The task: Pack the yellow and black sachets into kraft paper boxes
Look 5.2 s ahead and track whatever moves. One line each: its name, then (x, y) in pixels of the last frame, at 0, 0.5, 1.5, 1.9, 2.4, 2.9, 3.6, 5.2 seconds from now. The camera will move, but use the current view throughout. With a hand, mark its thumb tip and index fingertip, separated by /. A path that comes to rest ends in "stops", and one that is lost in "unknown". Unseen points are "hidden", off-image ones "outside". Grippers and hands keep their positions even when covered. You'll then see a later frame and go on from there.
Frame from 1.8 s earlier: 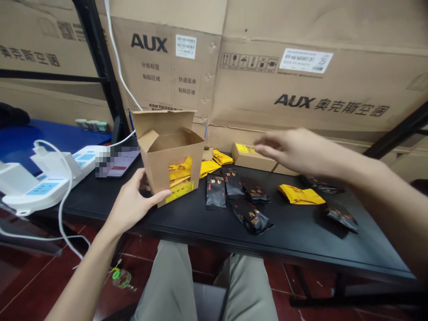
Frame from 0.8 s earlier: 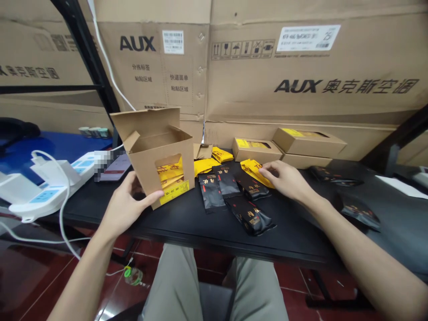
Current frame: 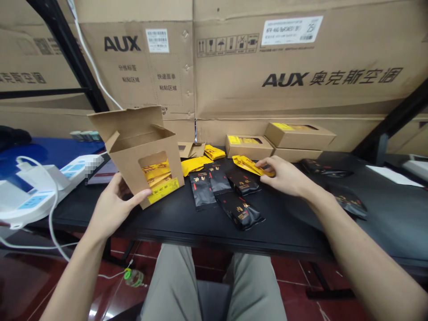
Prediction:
kraft paper window box with yellow label: (144, 160) (144, 161) (146, 161) (147, 162) (146, 162) (148, 163) (154, 165) (154, 167)
yellow sachet: (249, 166) (255, 162) (262, 156) (263, 156) (264, 156) (264, 155) hidden hidden
right hand: (260, 177)/(255, 168) (270, 170)/(267, 168) (269, 154)/(271, 155) (269, 153)/(273, 155) (270, 153)/(274, 153) (269, 151)/(278, 151) (150, 59)/(172, 62) (122, 150)/(126, 156)

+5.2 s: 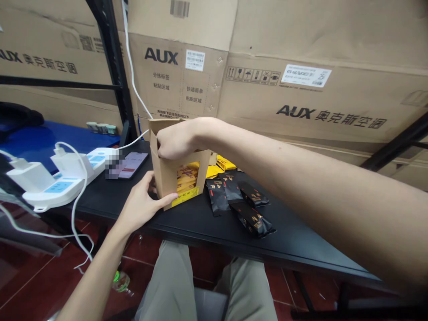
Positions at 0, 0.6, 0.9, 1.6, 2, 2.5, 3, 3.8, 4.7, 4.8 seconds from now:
kraft paper window box with yellow label: (179, 169) (170, 163) stops
yellow sachet: (213, 170) (213, 170) (213, 170) (204, 172) (204, 170) (245, 156) (260, 180) (259, 173) (270, 180) (269, 180)
left hand: (179, 193)/(166, 176) (169, 185)/(155, 171) stops
right hand: (164, 151)/(166, 158) (192, 131)/(183, 137) (209, 140)/(201, 136) (212, 172)/(211, 173) (212, 171)/(209, 173) (250, 156)/(246, 156) (260, 175)/(259, 176) (264, 166)/(264, 165) (273, 160)/(262, 164) (271, 160)/(262, 164)

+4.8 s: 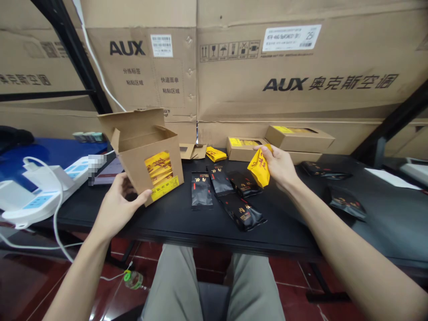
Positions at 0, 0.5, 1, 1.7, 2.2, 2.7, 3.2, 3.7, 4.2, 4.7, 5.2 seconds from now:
kraft paper window box with yellow label: (148, 160) (151, 160) (156, 163) (155, 163) (154, 162) (153, 162) (156, 161) (155, 161) (152, 160) stops
yellow sachet: (259, 166) (223, 135) (127, 113) (138, 144) (139, 146) hidden hidden hidden hidden hidden hidden
yellow sachet: (216, 154) (216, 154) (216, 154) (216, 154) (216, 154) (216, 154) (216, 154) (216, 156) (219, 160) (234, 164) (246, 150)
right hand: (258, 143)/(251, 150) (235, 137)/(234, 132) (156, 102)/(148, 92) (156, 140)/(159, 136) (146, 147)/(156, 146) unknown

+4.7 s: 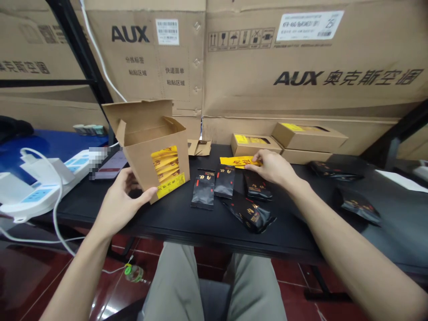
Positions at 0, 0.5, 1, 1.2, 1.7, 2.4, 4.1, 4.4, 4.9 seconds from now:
yellow sachet: (239, 161) (253, 148) (259, 145) (263, 145) (256, 146) (172, 85) hidden hidden (158, 138)
right hand: (247, 166)/(253, 162) (258, 158)/(259, 156) (265, 152)/(259, 142) (264, 146)/(262, 142) (262, 144)/(263, 138) (187, 73)/(198, 82) unknown

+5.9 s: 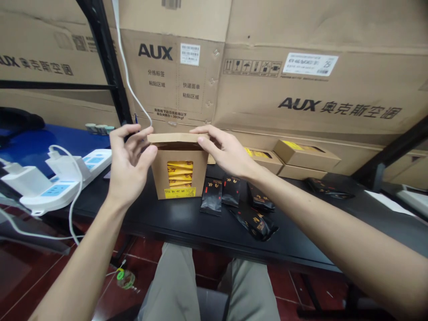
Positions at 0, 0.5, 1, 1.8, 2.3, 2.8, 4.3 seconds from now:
kraft paper window box with yellow label: (179, 166) (181, 168) (180, 170) (265, 149) (292, 160) stops
kraft paper window box with yellow label: (210, 159) (210, 159) (210, 159) (210, 159) (210, 159) (190, 155) (231, 150)
left hand: (159, 147)/(142, 133) (157, 140)/(161, 139) (160, 156)/(163, 145) (171, 187)/(169, 179) (194, 170)/(192, 161) (193, 163)/(197, 159) (204, 149)/(199, 143)
right hand: (195, 137)/(188, 136) (198, 148)/(185, 139) (195, 165)/(187, 142) (276, 149)/(277, 153) (259, 157)/(260, 155) (248, 165)/(249, 159) (249, 164)/(253, 157)

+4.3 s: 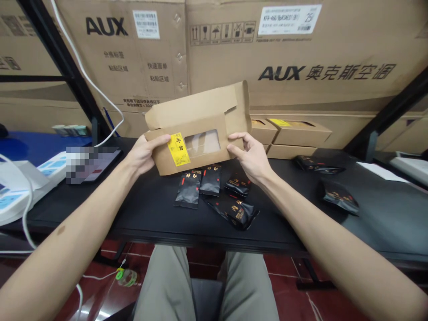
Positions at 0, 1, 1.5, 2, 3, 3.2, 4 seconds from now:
kraft paper window box with yellow label: (197, 132) (215, 144) (201, 130) (197, 134) (197, 139) (198, 140) (204, 143)
left hand: (172, 135)/(170, 130) (193, 141)/(191, 133) (184, 134)/(189, 141) (182, 134)/(187, 135) (189, 151)/(185, 127) (189, 153)/(186, 127) (189, 160)/(188, 124)
right hand: (225, 147)/(230, 138) (234, 128)/(210, 139) (231, 129)/(226, 127) (221, 141)/(228, 128) (207, 182)/(204, 142) (211, 168)/(205, 141) (216, 161)/(216, 135)

